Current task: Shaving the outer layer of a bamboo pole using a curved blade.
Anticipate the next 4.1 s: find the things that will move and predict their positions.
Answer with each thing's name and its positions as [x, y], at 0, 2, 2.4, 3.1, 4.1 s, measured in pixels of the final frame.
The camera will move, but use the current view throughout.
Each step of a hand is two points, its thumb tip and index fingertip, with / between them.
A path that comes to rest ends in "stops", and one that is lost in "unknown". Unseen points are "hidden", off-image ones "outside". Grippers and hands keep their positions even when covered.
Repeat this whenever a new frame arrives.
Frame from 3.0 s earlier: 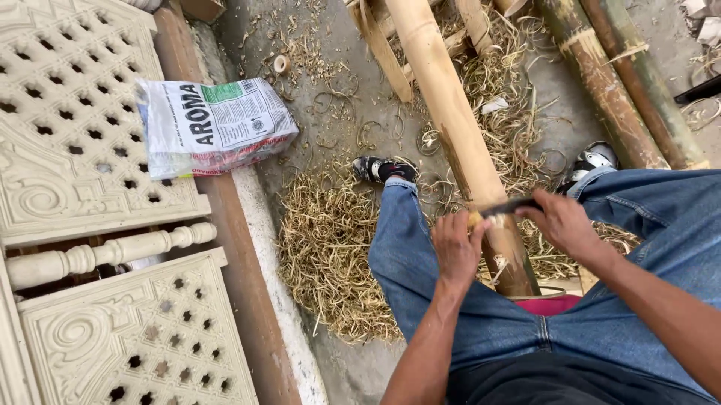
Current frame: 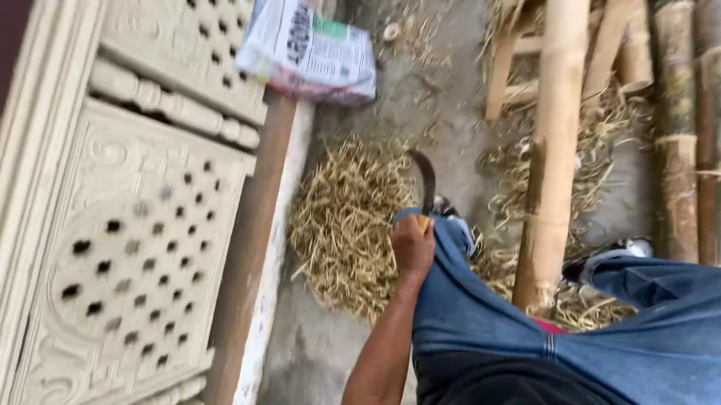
curved sickle blade with wooden handle: [427, 187] [440, 184] [459, 180] [473, 212] [536, 105]
partly shaved pale bamboo pole: [555, 146] [555, 146] [555, 146] [535, 139] [531, 167]
left hand: [434, 224]/[420, 226] [443, 221]/[430, 221] [481, 208]/[469, 216] [497, 228]/[488, 236] [521, 115]/[503, 125]

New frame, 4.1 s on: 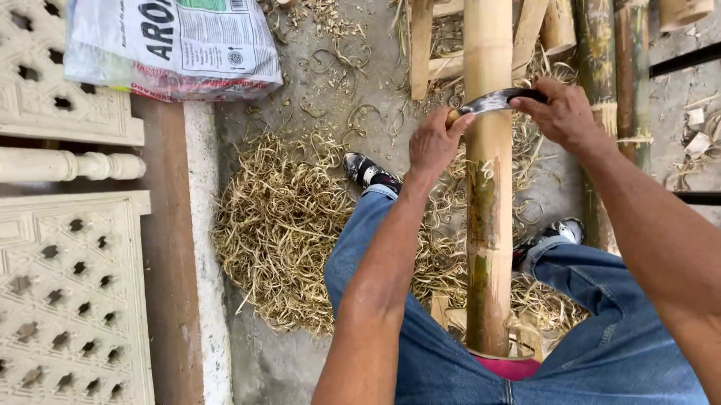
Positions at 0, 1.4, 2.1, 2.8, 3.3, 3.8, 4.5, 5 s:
curved sickle blade with wooden handle: [488, 102] [491, 84] [498, 213] [490, 147] [497, 157] [507, 251] [504, 100] [514, 184]
left hand: [471, 119]/[452, 128] [473, 106]/[455, 109] [482, 226]/[462, 221] [476, 160]/[461, 160] [486, 171]/[466, 161] [495, 264]/[475, 256] [487, 118]/[469, 113] [501, 195]/[481, 184]
right hand: [513, 105]/[523, 105] [515, 94]/[522, 95] [517, 219]/[543, 222] [509, 147]/[518, 155] [515, 159]/[528, 169] [523, 253]/[540, 253] [519, 108]/[531, 116] [525, 188]/[543, 192]

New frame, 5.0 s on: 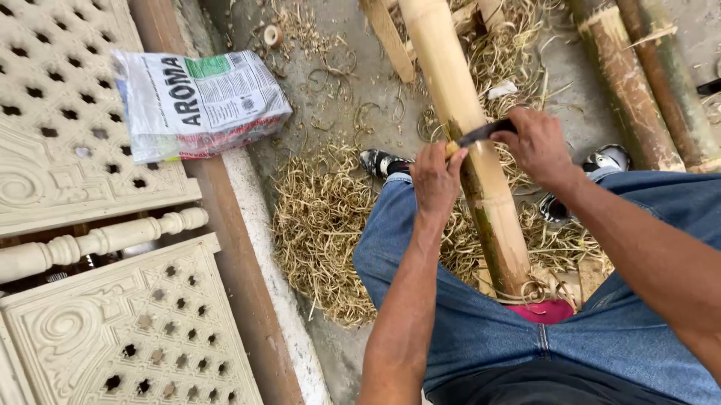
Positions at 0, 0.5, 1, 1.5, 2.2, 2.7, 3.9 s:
curved sickle blade with wooden handle: [478, 134] [516, 242] [455, 77] [478, 129] [481, 160] [482, 176] [481, 214]
left hand: [465, 148]/[447, 144] [505, 250]/[486, 244] [442, 97]/[430, 101] [465, 147]/[446, 142] [470, 183]/[452, 186] [469, 200]/[452, 201] [466, 238]/[453, 238]
right hand: [491, 134]/[512, 132] [540, 240]/[551, 237] [476, 74]/[489, 79] [496, 131]/[512, 129] [500, 162]/[513, 155] [502, 186]/[516, 179] [507, 221]/[529, 218]

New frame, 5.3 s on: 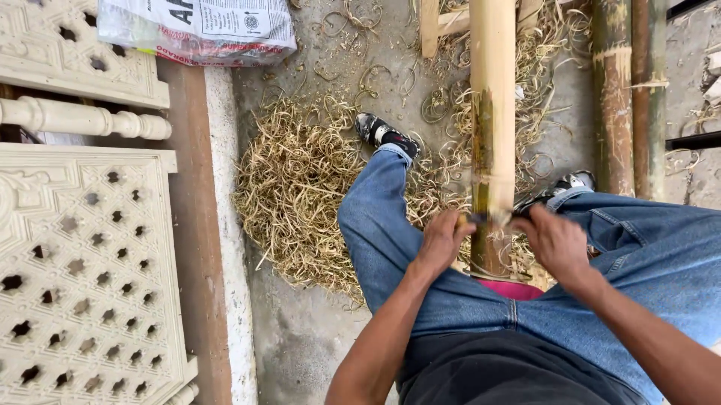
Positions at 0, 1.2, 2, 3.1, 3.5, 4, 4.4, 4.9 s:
curved sickle blade with wooden handle: [491, 219] [505, 227] [471, 176] [394, 132] [477, 105] [489, 46] [493, 161] [491, 64]
left hand: [473, 219]/[457, 221] [492, 238]/[474, 233] [439, 219]/[433, 229] [385, 185]/[396, 197] [436, 133]/[427, 143] [474, 55]/[457, 60] [477, 165]/[462, 168] [478, 76]/[459, 79]
right hand: [514, 222]/[537, 225] [535, 224]/[543, 225] [594, 190]/[593, 194] [474, 213]/[497, 199] [590, 96]/[606, 88] [514, 41]/[525, 45] [514, 161]/[532, 166] [512, 67]/[525, 71]

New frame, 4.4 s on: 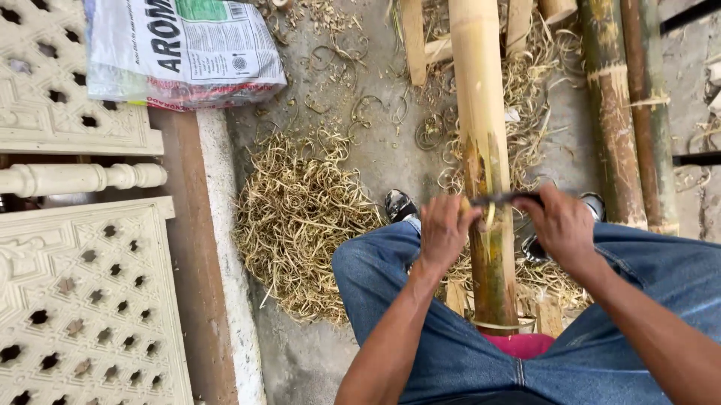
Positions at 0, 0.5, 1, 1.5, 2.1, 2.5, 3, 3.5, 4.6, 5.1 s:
curved sickle blade with wooden handle: [496, 199] [488, 99] [502, 194] [495, 154] [503, 175] [508, 282] [509, 99] [522, 210] [527, 180] [520, 91]
left hand: [479, 207]/[463, 207] [475, 114]/[456, 115] [486, 208]/[466, 203] [479, 166]/[463, 169] [491, 187]/[470, 180] [496, 277]/[479, 270] [493, 115]/[472, 112] [508, 223]/[490, 218] [517, 194]/[497, 191] [508, 106]/[486, 108]
right hand: [518, 198]/[537, 202] [511, 102]/[524, 104] [519, 200]/[541, 204] [517, 154]/[520, 156] [519, 179]/[539, 183] [525, 280]/[543, 278] [527, 103]/[536, 109] [537, 215]/[546, 217] [537, 189]/[551, 192] [540, 96]/[547, 102]

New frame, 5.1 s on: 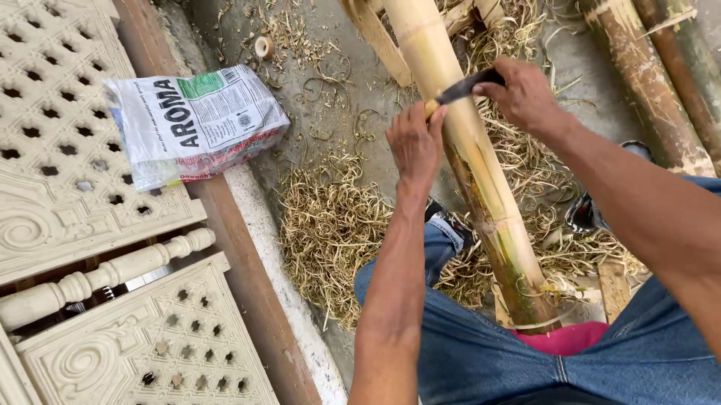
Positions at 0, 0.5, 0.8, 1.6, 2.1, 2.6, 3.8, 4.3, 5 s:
curved sickle blade with wooden handle: [457, 91] [494, 166] [492, 183] [523, 248] [506, 224] [509, 249] [475, 211] [471, 196] [486, 231]
left hand: [446, 112]/[430, 117] [480, 184]/[462, 188] [476, 195]/[464, 194] [502, 247]/[485, 251] [493, 240]/[474, 240] [489, 259]/[475, 256] [462, 234]/[451, 235] [454, 221]/[444, 215] [462, 240]/[456, 231]
right hand: [479, 90]/[493, 91] [511, 167]/[525, 167] [507, 180]/[521, 182] [531, 240]/[541, 237] [526, 221]/[540, 219] [525, 239]/[542, 232] [499, 216]/[521, 210] [493, 200]/[517, 193] [505, 224]/[524, 219]

